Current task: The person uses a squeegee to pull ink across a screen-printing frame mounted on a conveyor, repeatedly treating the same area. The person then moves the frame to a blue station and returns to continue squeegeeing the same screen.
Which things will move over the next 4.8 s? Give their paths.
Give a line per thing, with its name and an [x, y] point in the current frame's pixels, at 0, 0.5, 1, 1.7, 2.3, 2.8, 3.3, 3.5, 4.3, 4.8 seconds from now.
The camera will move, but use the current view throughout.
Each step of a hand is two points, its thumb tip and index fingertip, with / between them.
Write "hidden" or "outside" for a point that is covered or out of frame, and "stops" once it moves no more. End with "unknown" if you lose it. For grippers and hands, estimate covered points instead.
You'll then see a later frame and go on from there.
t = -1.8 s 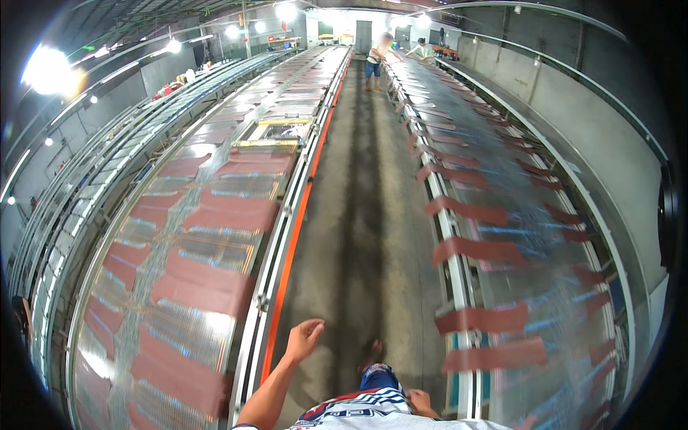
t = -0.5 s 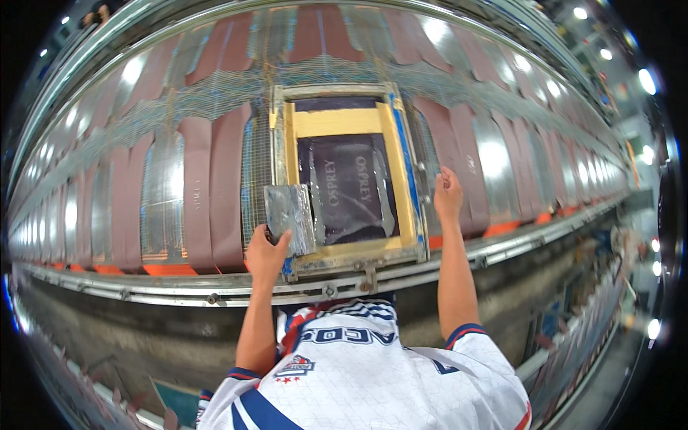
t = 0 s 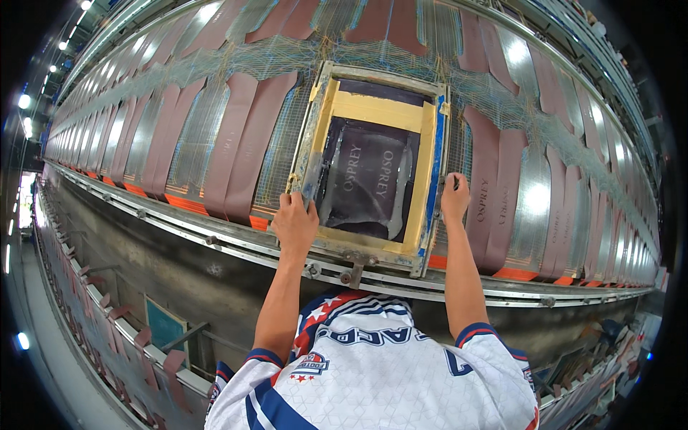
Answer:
grey squeegee: [330, 187] [357, 186] [373, 187] [382, 123] [361, 222] [380, 122] [363, 220] [364, 220] [363, 225] [379, 153]
left hand: [311, 202]/[299, 201] [355, 213]/[344, 210] [350, 197]/[354, 185] [365, 127]/[364, 117] [338, 226]/[346, 216] [363, 126]/[361, 118] [341, 220]/[347, 209] [343, 222]/[348, 208] [335, 233]/[345, 224] [354, 161]/[360, 151]
right hand: [451, 174]/[450, 174] [453, 172]/[455, 170] [452, 178]/[454, 175] [394, 131]/[403, 124] [380, 237]/[380, 223] [400, 135]/[402, 128] [378, 229]/[382, 217] [393, 203]/[401, 188] [452, 171]/[453, 178] [453, 171]/[455, 177]

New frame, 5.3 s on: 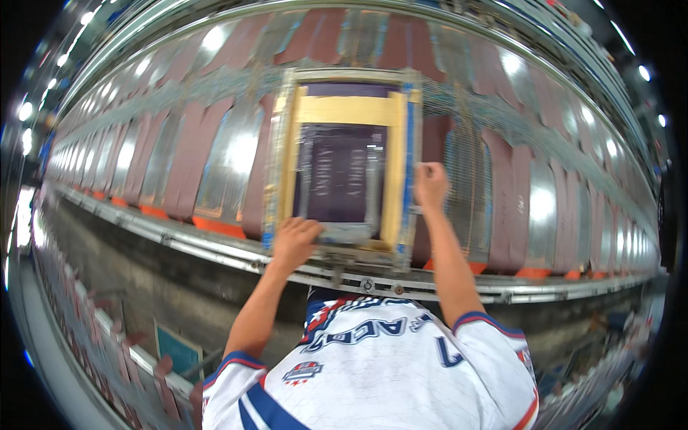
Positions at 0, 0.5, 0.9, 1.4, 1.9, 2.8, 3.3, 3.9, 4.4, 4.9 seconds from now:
screen-printing frame with yellow tape: [343, 170] [300, 170] [295, 174] [295, 174] [295, 174] [295, 174] [295, 174] [303, 175] [301, 171] [295, 163]
grey squeegee: [342, 232] [282, 229] [295, 153] [292, 199] [301, 136] [304, 131] [290, 215] [289, 207] [289, 200] [281, 220]
left hand: [313, 244]/[320, 229] [268, 235]/[269, 225] [278, 162]/[274, 154] [271, 199]/[276, 194] [289, 143]/[284, 135] [292, 139]/[286, 131] [274, 219]/[272, 209] [268, 215]/[271, 205] [267, 208]/[274, 199] [264, 227]/[266, 215]
right hand: [420, 165]/[423, 167] [366, 168]/[369, 174] [317, 147]/[325, 142] [309, 211]/[310, 198] [317, 146]/[322, 139] [320, 142]/[324, 134] [303, 222]/[307, 211] [366, 170]/[371, 179] [369, 163]/[375, 171] [353, 164]/[358, 169]

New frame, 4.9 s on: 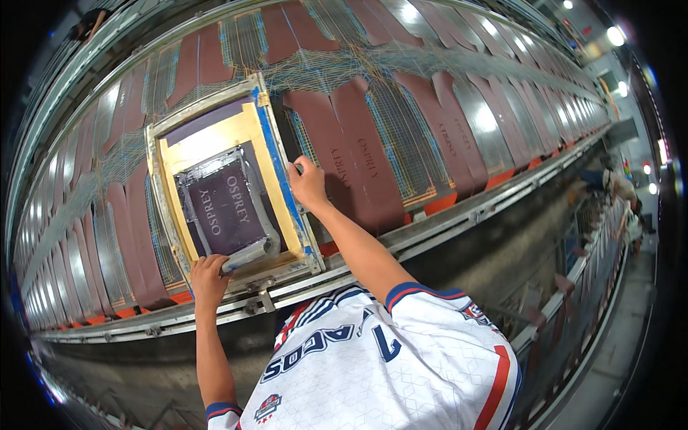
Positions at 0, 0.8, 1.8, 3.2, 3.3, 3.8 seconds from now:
grey squeegee: [245, 257] [214, 164] [222, 162] [245, 253] [244, 258] [227, 200]
left hand: [232, 273]/[228, 260] [206, 175]/[198, 169] [214, 178]/[204, 172] [235, 267]/[227, 258] [233, 272]/[226, 262] [215, 219]/[207, 213]
right hand: [289, 165]/[296, 168] [226, 168]/[234, 153] [239, 168]/[245, 158] [260, 250]/[259, 236] [275, 180]/[286, 174] [299, 166]/[309, 171]

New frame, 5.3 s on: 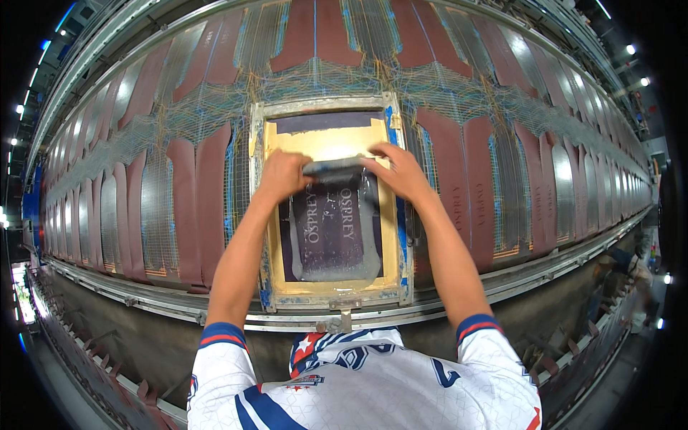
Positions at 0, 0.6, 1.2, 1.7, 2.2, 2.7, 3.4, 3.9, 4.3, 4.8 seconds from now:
grey squeegee: [332, 168] [342, 261] [338, 224] [336, 157] [339, 256] [339, 256] [346, 282] [339, 270] [333, 174] [339, 263]
left hand: [314, 182]/[310, 170] [322, 267]/[322, 256] [322, 235]/[320, 224] [319, 173]/[314, 161] [322, 262]/[321, 253] [318, 267]/[317, 258] [318, 290]/[324, 281] [322, 278]/[321, 270] [316, 188]/[311, 176] [320, 267]/[321, 257]
right hand: [368, 166]/[380, 155] [367, 263]/[364, 250] [362, 228]/[363, 218] [356, 169]/[360, 157] [359, 256]/[362, 241] [417, 191]/[422, 193] [420, 189]/[424, 194] [414, 188]/[419, 191] [375, 167]/[383, 161] [363, 261]/[363, 250]

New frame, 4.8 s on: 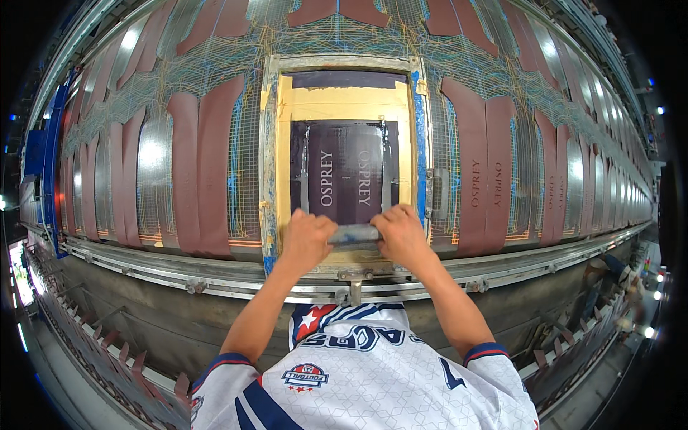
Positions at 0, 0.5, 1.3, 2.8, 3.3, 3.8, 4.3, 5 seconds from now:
grey squeegee: [353, 233] [350, 116] [349, 115] [358, 213] [377, 208] [396, 203] [378, 214] [343, 225]
left hand: [332, 237]/[334, 226] [334, 135]/[329, 122] [335, 127]/[330, 114] [173, 270]/[173, 267] [100, 283]/[102, 282] [110, 277]/[111, 273] [122, 285]/[124, 282] [246, 252]/[233, 231]
right hand: [379, 233]/[379, 220] [373, 129]/[379, 121] [374, 127]/[378, 116] [381, 217]/[381, 198] [391, 218]/[396, 198] [414, 217]/[416, 193] [400, 221]/[402, 201] [366, 232]/[371, 219]

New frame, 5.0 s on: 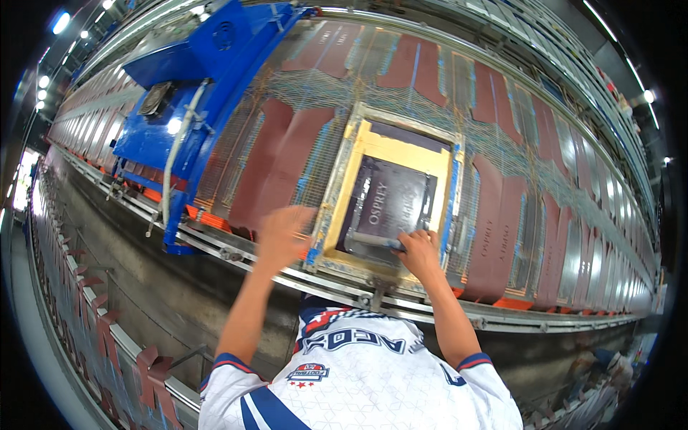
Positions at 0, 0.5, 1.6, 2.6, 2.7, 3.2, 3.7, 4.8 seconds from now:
screen-printing frame with yellow tape: [391, 199] [396, 199] [294, 173] [286, 167] stops
grey squeegee: [378, 243] [396, 242] [280, 240] [290, 201] [287, 222] [307, 138] [280, 215] [284, 219]
left hand: [303, 235]/[300, 214] [378, 247]/[378, 237] [265, 245]/[269, 233] [275, 199]/[277, 194] [270, 219]/[274, 211] [295, 144]/[293, 137] [266, 215]/[269, 206] [265, 222]/[270, 211]
right hand: [395, 252]/[402, 243] [465, 210]/[463, 216] [372, 186]/[373, 191] [307, 208]/[307, 197] [298, 224]/[299, 211] [318, 149]/[325, 144] [294, 224]/[296, 211] [368, 179]/[378, 184]

